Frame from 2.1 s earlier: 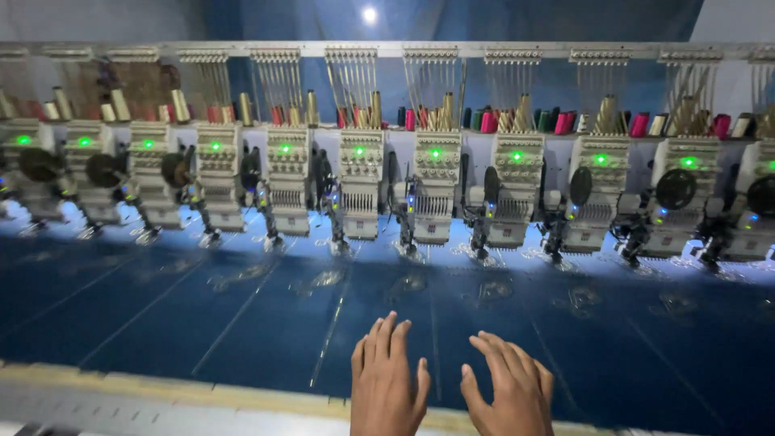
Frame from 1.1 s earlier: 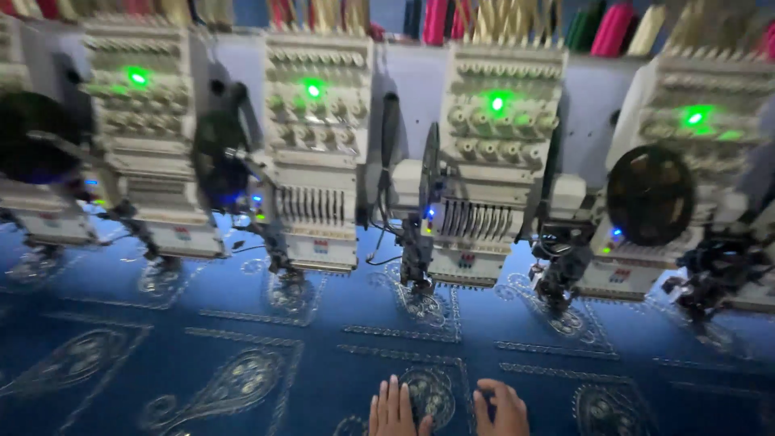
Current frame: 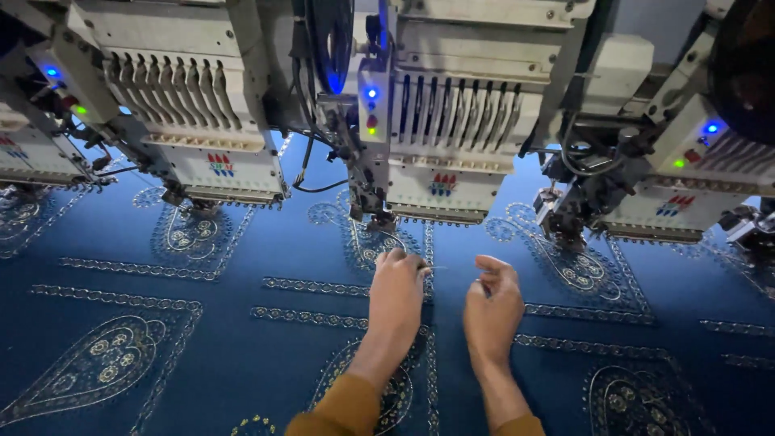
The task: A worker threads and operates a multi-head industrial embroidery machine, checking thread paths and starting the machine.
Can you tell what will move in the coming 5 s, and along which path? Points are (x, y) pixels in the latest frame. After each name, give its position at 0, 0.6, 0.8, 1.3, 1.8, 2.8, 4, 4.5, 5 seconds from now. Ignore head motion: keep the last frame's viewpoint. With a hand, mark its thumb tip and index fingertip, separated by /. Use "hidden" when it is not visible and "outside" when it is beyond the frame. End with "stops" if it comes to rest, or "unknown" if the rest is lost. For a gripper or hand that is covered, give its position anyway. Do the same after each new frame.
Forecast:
left hand: (424, 268)/(424, 267) (428, 262)/(430, 263) (411, 278)/(421, 266) (316, 394)/(339, 379) unknown
right hand: (481, 284)/(478, 260) (483, 289)/(473, 266) (479, 289)/(471, 263) (462, 352)/(438, 325) unknown

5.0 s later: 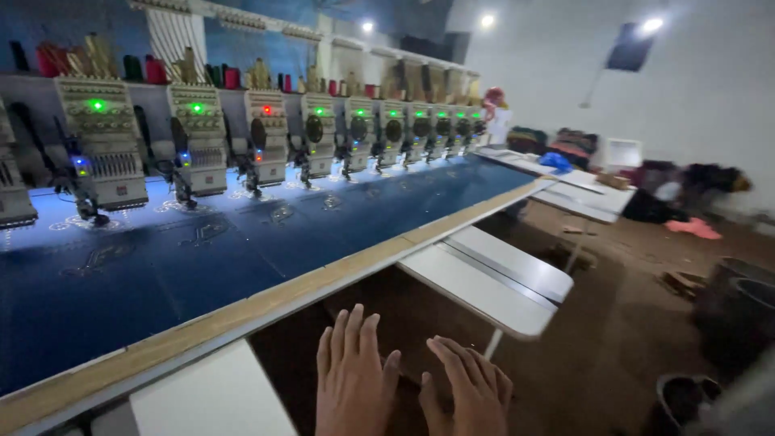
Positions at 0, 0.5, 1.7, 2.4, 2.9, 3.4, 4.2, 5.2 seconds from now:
left hand: (395, 349)/(375, 318) (341, 317)/(312, 301) (121, 283)/(114, 274) outside outside outside outside outside
right hand: (427, 377)/(427, 343) (366, 329)/(362, 299) (158, 276)/(155, 267) outside outside outside outside outside

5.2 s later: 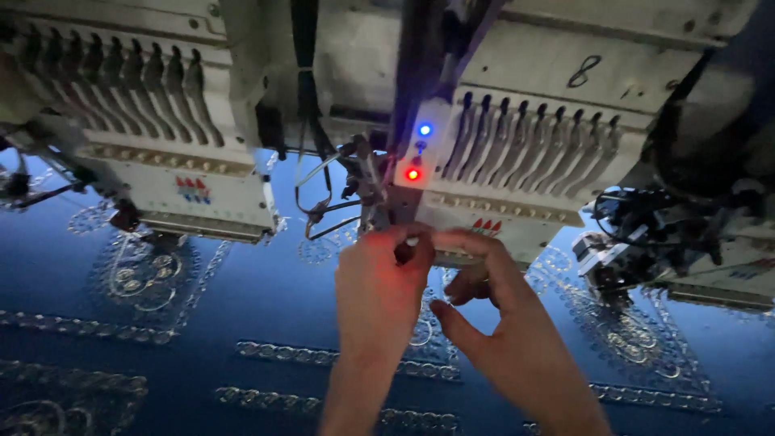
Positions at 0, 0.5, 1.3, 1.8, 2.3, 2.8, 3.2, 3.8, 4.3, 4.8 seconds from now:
thin gold embroidery thread: (418, 242) (410, 289) (416, 258) (415, 260) (418, 263) (415, 264) (403, 265) (405, 264) stops
left hand: (423, 239)/(437, 237) (409, 291)/(414, 290) (404, 267)/(415, 268) (407, 263)/(414, 267) (406, 269)/(415, 273) (409, 263)/(406, 281) (412, 271)/(417, 271) (404, 264)/(424, 269) (399, 264)/(423, 267) (408, 263)/(410, 277)
right hand: (435, 309)/(440, 240) (411, 306)/(405, 310) (427, 261)/(430, 255) (436, 259)/(439, 251) (434, 257)/(438, 251) (422, 262)/(424, 261) (426, 261)/(426, 258) (426, 252)/(426, 254) (428, 251)/(425, 253) (418, 255)/(419, 259)

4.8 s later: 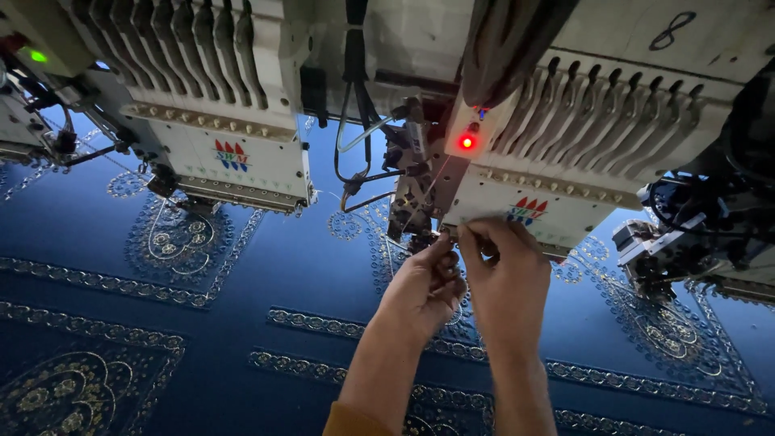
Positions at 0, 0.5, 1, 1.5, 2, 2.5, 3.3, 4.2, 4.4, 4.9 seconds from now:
thin gold embroidery thread: (452, 235) (451, 289) (439, 271) (442, 279) (441, 274) stops
left hand: (448, 236)/(449, 251) (460, 322)/(448, 310) (426, 280)/(423, 303) (438, 272)/(440, 280) (429, 251)/(441, 289) (437, 257)/(442, 265) (426, 249)/(441, 239) (441, 245)/(442, 278) (436, 257)/(435, 277) (435, 266)/(435, 277)
right hand: (465, 226)/(465, 231) (459, 283)/(450, 277) (460, 319)/(447, 269) (449, 290)/(440, 287) (463, 278)/(454, 272) (470, 282)/(456, 273) (451, 271)/(446, 267) (460, 277)/(448, 269) (456, 282)/(444, 275) (453, 279)/(444, 273)

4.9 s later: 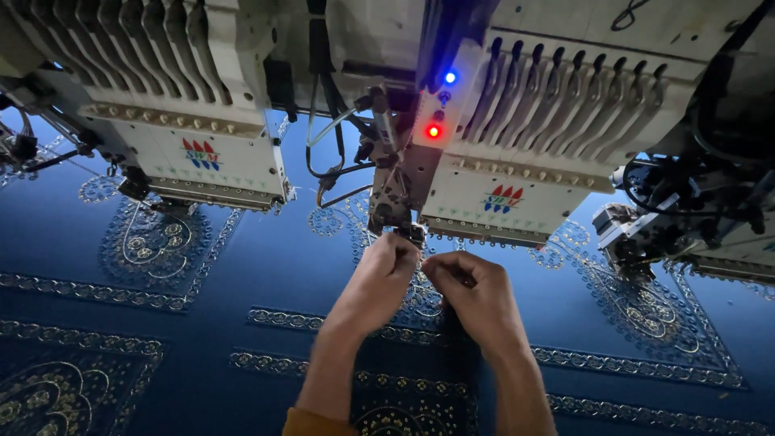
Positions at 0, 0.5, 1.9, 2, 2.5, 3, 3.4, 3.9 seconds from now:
thin gold embroidery thread: (423, 262) (422, 263) (426, 245) stops
left hand: (411, 257)/(412, 268) (414, 249)/(413, 263) (408, 245)/(416, 235) (409, 247)/(416, 235) (408, 249)/(420, 229) stops
right hand: (430, 269)/(421, 263) (430, 270)/(421, 266) (436, 245)/(433, 245) stops

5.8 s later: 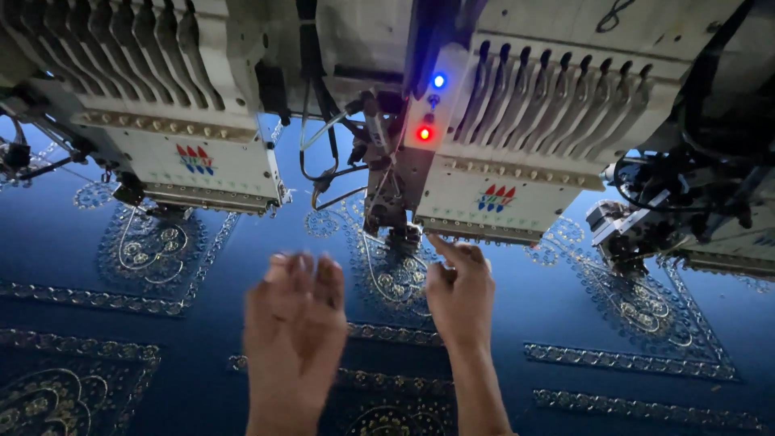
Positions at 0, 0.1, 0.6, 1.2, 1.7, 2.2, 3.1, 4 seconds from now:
thin gold embroidery thread: (363, 242) (350, 247) (377, 259) (374, 261) (391, 275) (411, 255) (455, 257) (419, 250)
left hand: (285, 272)/(284, 264) (265, 276)/(270, 266) (347, 278)/(333, 301) (345, 279)/(337, 298) (377, 319)/(375, 321) (395, 329)/(399, 328) (417, 311)/(417, 317) (376, 290)/(370, 298)
right hand: (435, 264)/(430, 237) (431, 265)/(428, 240) (425, 258)/(414, 241) (430, 259)/(423, 240) (427, 253)/(427, 235) (421, 268)/(423, 250) (500, 236)/(492, 242) (462, 238)/(460, 241)

